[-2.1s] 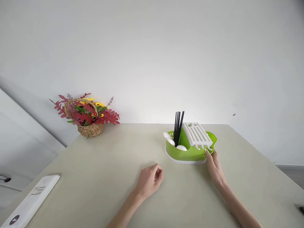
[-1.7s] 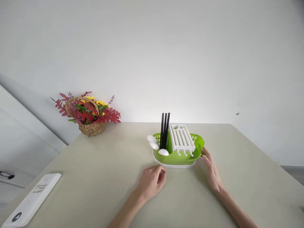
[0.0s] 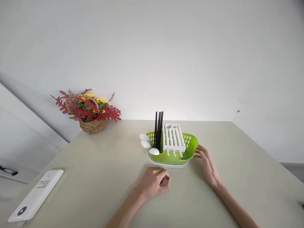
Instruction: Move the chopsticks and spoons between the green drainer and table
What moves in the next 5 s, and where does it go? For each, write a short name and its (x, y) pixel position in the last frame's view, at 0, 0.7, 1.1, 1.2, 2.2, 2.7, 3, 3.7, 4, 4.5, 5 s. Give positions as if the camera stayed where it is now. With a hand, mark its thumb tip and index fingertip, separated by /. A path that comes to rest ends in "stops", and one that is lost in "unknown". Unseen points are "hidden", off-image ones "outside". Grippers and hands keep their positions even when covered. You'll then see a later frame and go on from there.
bunch of black chopsticks: (158, 130) (158, 130) (158, 130) (158, 130) (159, 132) (159, 132) (160, 133) (165, 126) hidden (115, 185) (96, 194)
left hand: (167, 180)/(167, 182) (187, 202)/(194, 202) (172, 132)/(160, 116) (170, 124)/(156, 111) (169, 115)/(161, 114) (169, 116)/(166, 119) (168, 112)/(169, 121) (170, 92)/(173, 107) (155, 70)/(163, 89) (118, 126)/(124, 140) (119, 141)/(117, 151)
right hand: (201, 152)/(195, 144) (201, 150)/(196, 146) (199, 151)/(195, 147) (199, 151)/(195, 147) (198, 150)/(194, 147) (197, 150)/(193, 148) (197, 150)/(192, 149) (196, 151)/(192, 150) stops

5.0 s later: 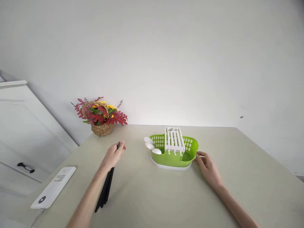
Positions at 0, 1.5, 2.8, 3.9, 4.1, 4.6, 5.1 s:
bunch of black chopsticks: (108, 181) (103, 180) (108, 174) stops
left hand: (126, 140)/(125, 150) (126, 151)/(125, 151) (132, 152)/(131, 150) (163, 151)/(162, 147) (162, 146)/(161, 147) (162, 135)/(160, 142) (165, 132)/(160, 139)

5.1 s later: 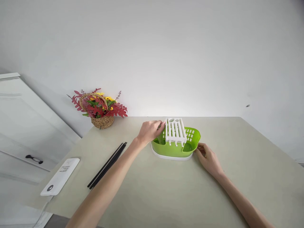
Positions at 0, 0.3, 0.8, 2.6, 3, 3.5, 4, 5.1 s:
bunch of white spoons: hidden hidden hidden hidden (115, 138) (102, 144) (105, 146) (128, 171)
white spoon: hidden hidden hidden (109, 174) (109, 174) (90, 201) (105, 196) (130, 176)
right hand: (196, 149)/(195, 147) (196, 149)/(195, 147) (196, 149)/(194, 147) (170, 192)/(160, 189) (134, 192)/(124, 187) (107, 184)/(107, 187) (118, 197)/(121, 198) (131, 176)/(136, 183)

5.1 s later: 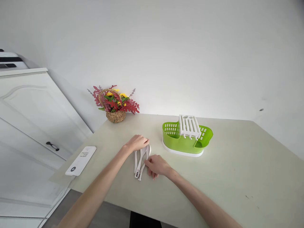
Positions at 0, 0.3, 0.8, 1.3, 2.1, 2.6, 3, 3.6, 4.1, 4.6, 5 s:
green plastic utensil drainer: (186, 137) (186, 137) (192, 137) (177, 129) (148, 122) (146, 124) stops
left hand: (148, 140)/(144, 147) (149, 136)/(147, 142) (190, 125)/(190, 119) (180, 124)/(181, 114) (149, 116)/(149, 108) (169, 172)/(172, 170) (174, 184)/(175, 184) (170, 186)/(172, 185) stops
right hand: (144, 164)/(149, 170) (155, 165)/(160, 169) (197, 156)/(206, 167) (197, 155)/(205, 165) (198, 155)/(204, 165) (202, 169)/(206, 179) (207, 187)/(209, 195) (209, 190)/(208, 195) (210, 190)/(209, 195) stops

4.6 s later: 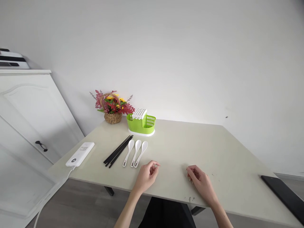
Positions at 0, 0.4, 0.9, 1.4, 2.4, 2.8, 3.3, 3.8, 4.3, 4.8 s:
bunch of black chopsticks: (118, 151) (118, 151) (118, 151) (118, 151) (118, 150) (120, 147) (119, 146) (118, 146) (113, 140) (154, 151)
left hand: (159, 167)/(160, 169) (159, 168)/(161, 169) (159, 167)/(160, 168) (159, 168)/(160, 169) (116, 158)/(110, 148) (112, 157)/(115, 145) (108, 158)/(112, 151) (108, 158)/(110, 151) (109, 153)/(109, 149) (148, 158)/(148, 161)

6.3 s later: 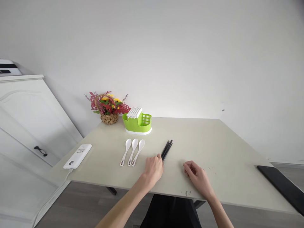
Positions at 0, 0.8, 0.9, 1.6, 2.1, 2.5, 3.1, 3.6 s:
bunch of black chopsticks: (164, 154) (163, 160) stops
bunch of white spoons: (130, 152) (130, 152) (130, 152) (132, 149) (133, 150) (133, 149) (135, 149) (138, 148)
left hand: (162, 164)/(160, 161) (135, 123)/(128, 116) (133, 129)/(124, 123) (137, 156)/(131, 147) (134, 155)/(132, 148) (134, 155)/(131, 150) (134, 155)/(133, 152) (136, 154)/(136, 151)

